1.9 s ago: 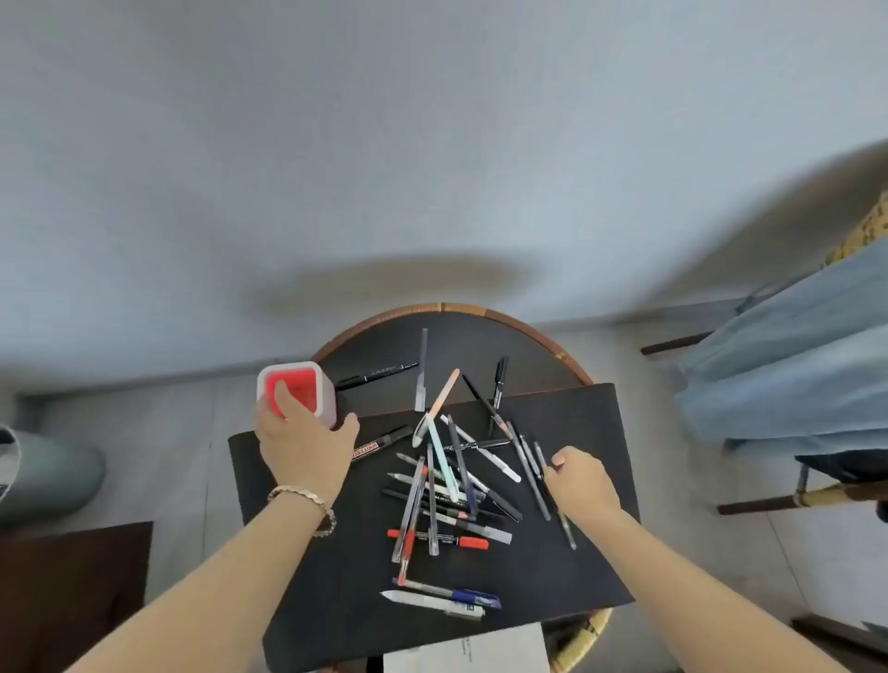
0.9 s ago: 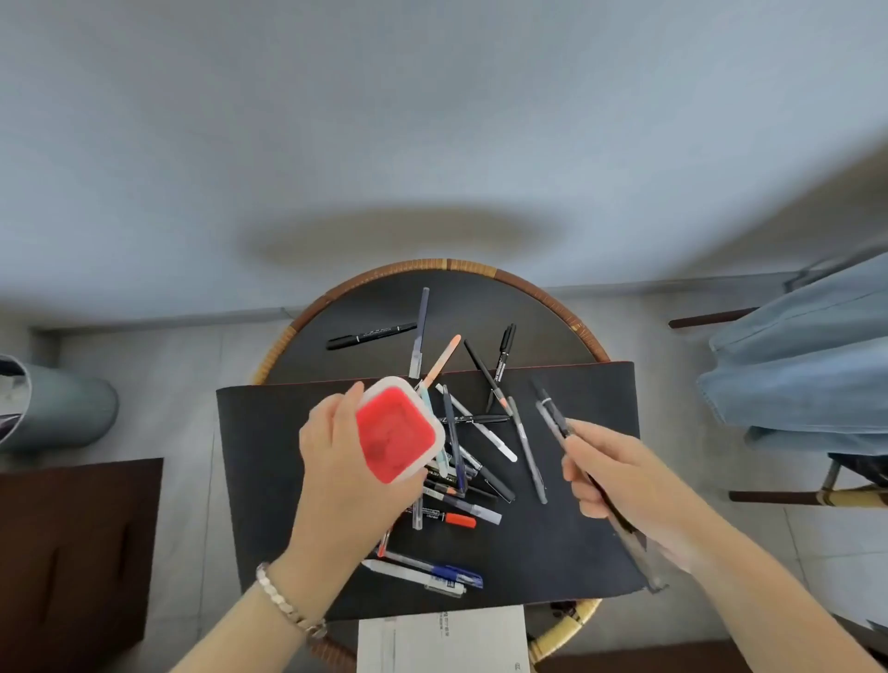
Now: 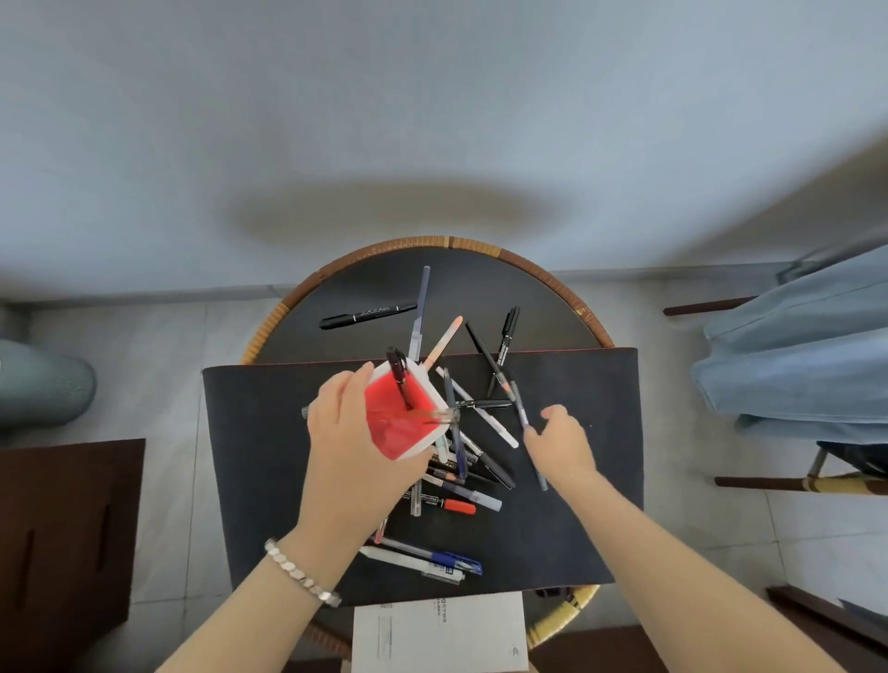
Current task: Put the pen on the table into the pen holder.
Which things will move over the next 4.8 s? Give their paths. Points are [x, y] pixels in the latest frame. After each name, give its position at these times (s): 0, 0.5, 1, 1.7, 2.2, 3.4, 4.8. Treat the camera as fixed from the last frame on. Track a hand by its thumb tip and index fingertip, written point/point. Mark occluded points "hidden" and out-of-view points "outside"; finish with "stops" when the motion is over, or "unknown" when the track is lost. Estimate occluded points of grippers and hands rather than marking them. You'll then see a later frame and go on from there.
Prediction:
white and red pen holder: [405, 409] [374, 410] [374, 424] [411, 454] [482, 462] [539, 401] [509, 412]
black pen and clear pen bunch: [416, 398] [385, 400] [383, 415] [443, 440] [498, 463] [560, 403] hidden
gray pen and black pencil bunch: [524, 419] [505, 351] [506, 381] [421, 441] [508, 475] [558, 413] hidden
thick black marker and peach pen bunch: [443, 343] [443, 343] [443, 343] [443, 343] [443, 343] [322, 345] [492, 392]
left hand: [433, 447]/[378, 362] [405, 444]/[351, 361] [401, 459]/[348, 369] [444, 497]/[390, 394] [417, 398]/[414, 360] [348, 336]/[350, 340] [479, 389]/[486, 327]
right hand: [534, 430]/[543, 416] [505, 360]/[511, 361] [487, 404]/[485, 419] [391, 435]/[395, 399] [503, 444]/[479, 421] [513, 451]/[559, 366] [467, 461]/[519, 365]

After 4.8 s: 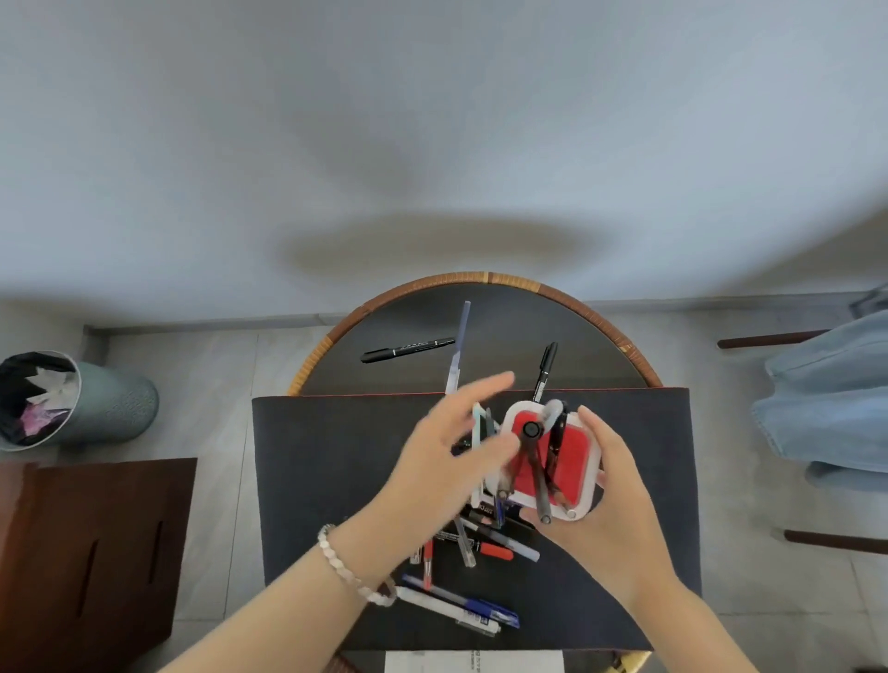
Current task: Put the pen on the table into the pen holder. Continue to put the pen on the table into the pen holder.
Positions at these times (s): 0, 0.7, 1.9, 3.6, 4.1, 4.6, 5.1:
white and red pen holder: [549, 459] [581, 438] [558, 460] [409, 456] [349, 460] [354, 472] [448, 475]
thick black marker and peach pen bunch: [531, 437] [566, 416] hidden hidden hidden hidden hidden
black marker and translucent pen bunch: [408, 348] [434, 354] [506, 433] hidden hidden hidden hidden
black marker and dark blue pen bunch: [545, 370] [545, 370] [545, 370] [545, 370] [514, 397] [484, 473] [514, 420]
left hand: [518, 436]/[526, 373] [427, 370]/[412, 364] [506, 440]/[517, 390] [432, 495]/[424, 432] [379, 500]/[342, 438] [385, 511]/[350, 457] [485, 517]/[446, 419]
right hand: [506, 510]/[560, 411] [550, 483]/[599, 399] [524, 501]/[574, 410] [513, 433]/[510, 359] [524, 415]/[512, 402] [492, 482]/[483, 470] [477, 424]/[481, 405]

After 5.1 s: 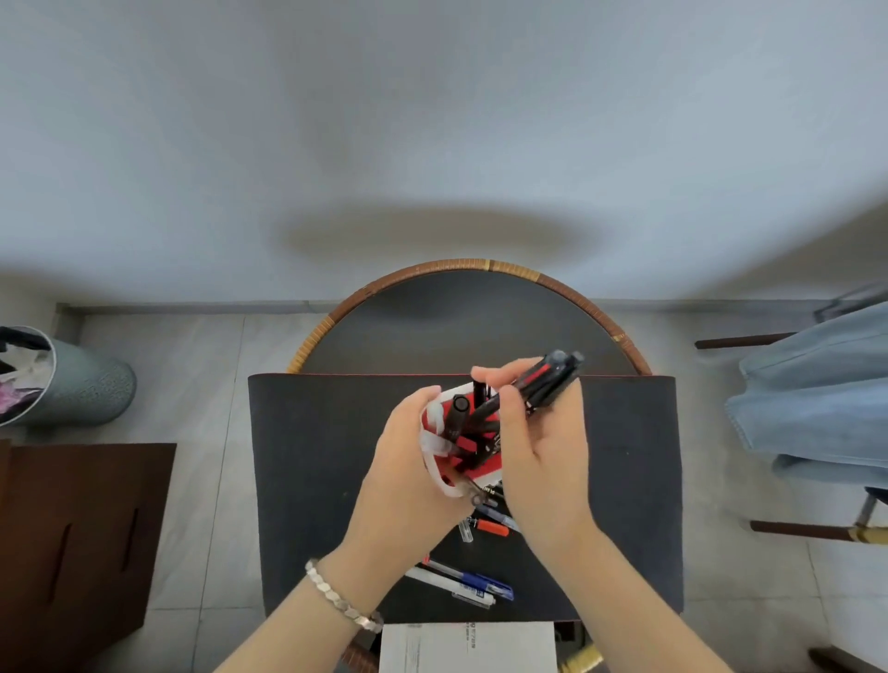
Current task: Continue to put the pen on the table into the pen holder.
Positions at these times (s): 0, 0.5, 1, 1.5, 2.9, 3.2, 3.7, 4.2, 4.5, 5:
white and red pen holder: [462, 441] [470, 443] [406, 437] [412, 429] [358, 436] [366, 438] [394, 444] [405, 437] [476, 428] [462, 415]
white pen and thin black pen bunch: [504, 415] [505, 421] [506, 425] [562, 413] [360, 423] [368, 426] [397, 433] [407, 425] hidden hidden
pair of white and gray pens: [517, 476] [517, 476] [517, 476] [517, 476] [495, 457] [508, 453] [499, 466] [583, 410] [539, 414] [643, 389]
left hand: [496, 482]/[461, 388] [525, 491]/[478, 413] [434, 479]/[393, 400] [436, 473]/[397, 392] [392, 479]/[341, 396] [397, 482]/[348, 399] [428, 483]/[375, 405] [437, 475]/[401, 409] [497, 471]/[471, 386] [498, 444]/[459, 392]
right hand: [497, 388]/[506, 366] [524, 454]/[500, 403] [532, 448]/[524, 426] [576, 430]/[545, 433] [498, 467]/[503, 457] [521, 474]/[519, 460] [498, 476]/[507, 470] [573, 439]/[558, 412] [527, 419]/[543, 436] [635, 418]/[601, 399]

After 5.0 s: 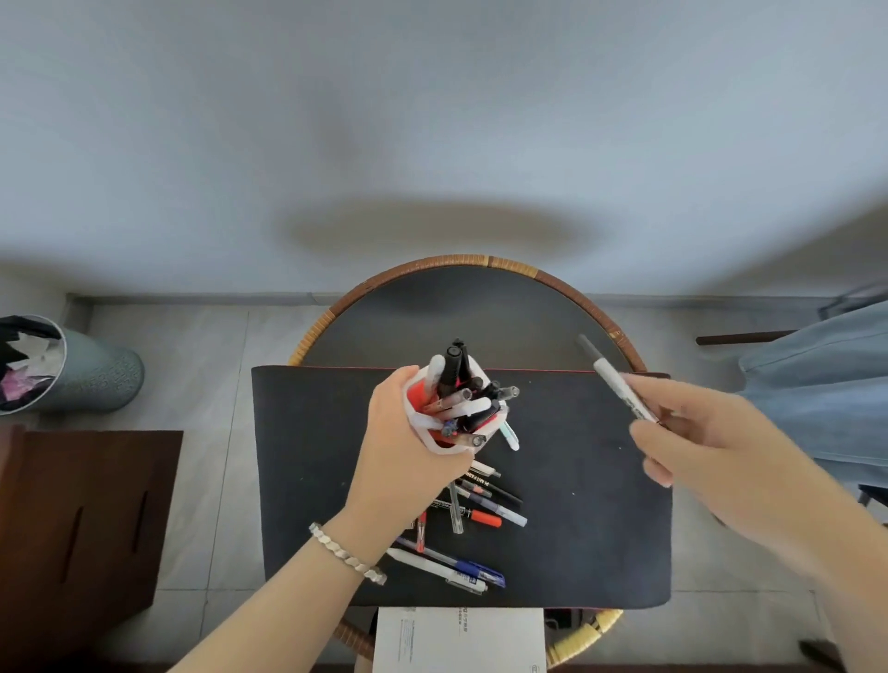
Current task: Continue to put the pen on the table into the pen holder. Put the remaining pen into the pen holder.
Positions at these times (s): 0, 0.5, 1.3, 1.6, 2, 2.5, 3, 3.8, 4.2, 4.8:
white and red pen holder: [454, 409] [509, 434] [589, 480] [580, 481] [576, 467] [561, 459] [560, 457] [557, 461] [467, 447] [373, 465]
pair of white and gray pens: [624, 389] [520, 450] hidden hidden hidden hidden hidden hidden hidden hidden
red pen and gray pen bunch: [420, 530] [420, 530] [420, 530] [431, 455] [413, 474] [518, 461] [535, 481] [577, 472] [468, 473] [357, 485]
red-capped marker and gray pen bunch: [486, 513] [486, 513] [486, 513] [486, 513] [486, 513] [486, 513] [486, 513] [486, 513] [486, 513] [464, 482]
left hand: [488, 438]/[452, 388] [529, 485]/[509, 387] [504, 492]/[488, 405] [432, 464]/[411, 463] [422, 433]/[403, 431] [485, 472]/[495, 493] [558, 466]/[533, 478] [602, 483]/[578, 339] [474, 489]/[470, 403] [390, 506]/[360, 430]
right hand: [616, 416]/[584, 398] [538, 390]/[529, 404] [572, 526]/[600, 443] [564, 525]/[598, 451] [561, 512]/[593, 435] [544, 499]/[581, 421] [537, 496]/[571, 418] [509, 502]/[562, 425] [478, 496]/[493, 394] [491, 493]/[494, 474]

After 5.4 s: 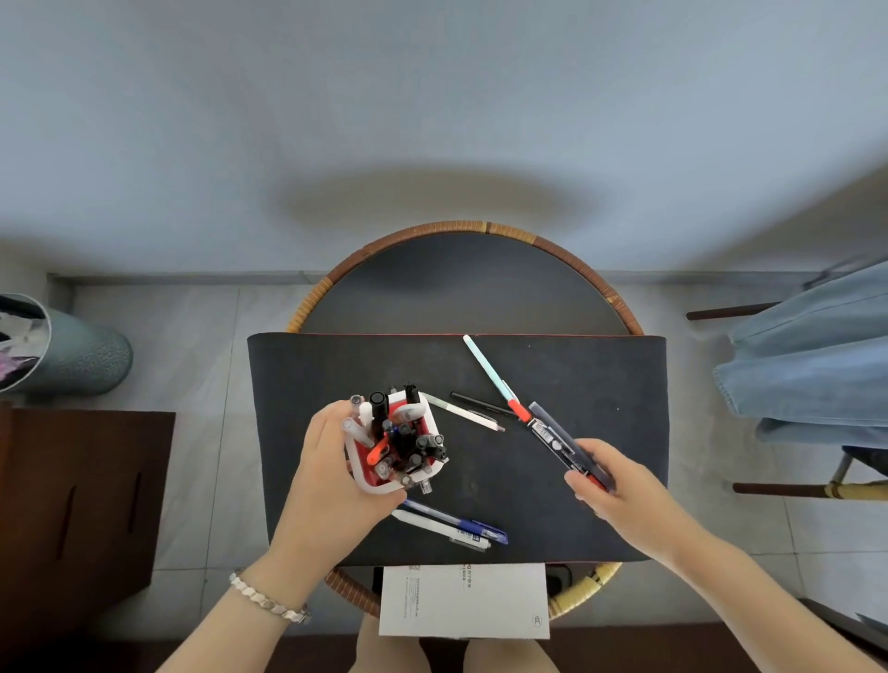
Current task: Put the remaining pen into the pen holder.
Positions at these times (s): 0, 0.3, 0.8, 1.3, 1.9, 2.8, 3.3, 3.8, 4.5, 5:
white and red pen holder: [394, 443] [435, 441] [459, 428] [460, 422] [400, 403] [375, 395] [431, 380] [473, 391] [318, 390] [302, 400]
red pen and gray pen bunch: [379, 451] [420, 448] [433, 454] hidden hidden hidden hidden hidden hidden hidden
red-capped marker and gray pen bunch: [559, 443] [541, 438] [508, 427] [460, 410] [411, 393] [382, 378] [443, 372] [476, 409] [322, 397] [305, 407]
mint pen and black pencil bunch: [490, 370] [490, 370] [490, 370] [490, 370] [490, 370] [490, 361] [525, 378] hidden hidden hidden
white pen and clear pen bunch: [465, 412] [465, 412] [465, 412] [465, 412] [465, 412] [465, 412] [465, 412] [456, 408] [447, 404] [402, 417]
left hand: [411, 479]/[377, 408] [450, 475]/[418, 400] [465, 465]/[430, 379] [490, 459]/[466, 383] [429, 435]/[388, 370] [405, 430]/[358, 364] [454, 417]/[423, 345] [499, 430]/[459, 346] [342, 423]/[299, 376] [327, 431]/[283, 389]
right hand: [561, 475]/[554, 451] [546, 468]/[528, 470] [501, 428]/[490, 413] [465, 371]/[472, 329] [511, 374]/[511, 359] [507, 382]/[513, 390] [554, 376]/[527, 377] [484, 333]/[499, 274] [481, 426]/[478, 408] [424, 443]/[433, 443]

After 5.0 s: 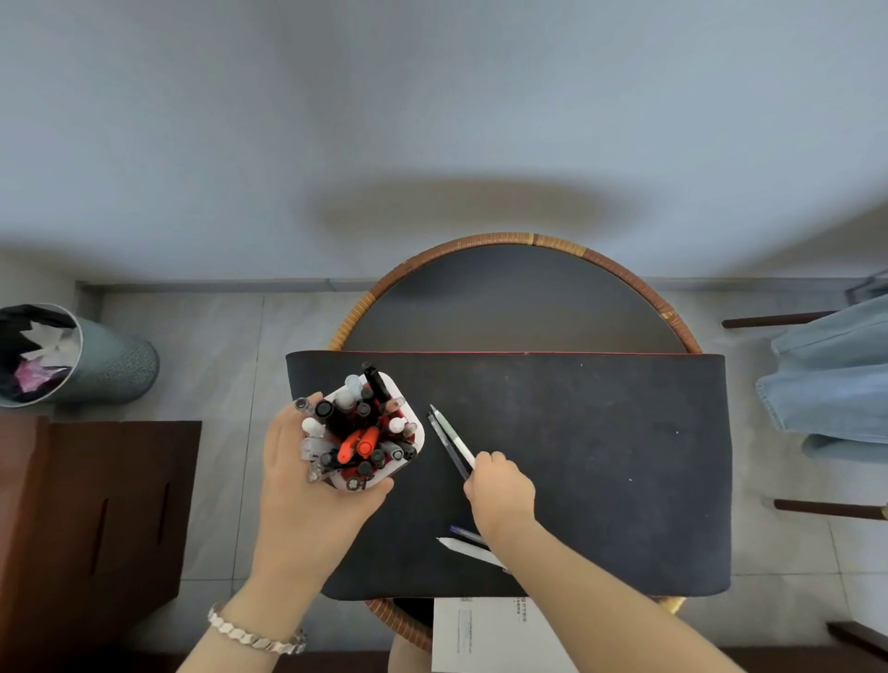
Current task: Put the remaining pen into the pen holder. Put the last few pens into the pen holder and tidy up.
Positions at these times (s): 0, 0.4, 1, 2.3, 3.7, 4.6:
white and red pen holder: [364, 433] [379, 452] [427, 437] [539, 447] [414, 463] [605, 464]
red-capped marker and gray pen bunch: [368, 441] [382, 460] [430, 441] hidden [412, 426] hidden
white pen and clear pen bunch: [454, 443] [449, 447] [572, 451] hidden hidden hidden
blue pen and white pen bunch: [470, 545] [470, 545] [470, 545] [470, 545] [522, 480] [656, 347]
left hand: [393, 468]/[340, 419] [399, 495]/[349, 425] [478, 465]/[418, 426] [587, 479]/[532, 400] [456, 508]/[405, 431] [622, 518]/[582, 394]
right hand: [474, 468]/[482, 467] [455, 475]/[477, 457] [605, 467]/[559, 417] [546, 452]/[514, 381] [537, 507]/[543, 506] [651, 365]/[685, 413]

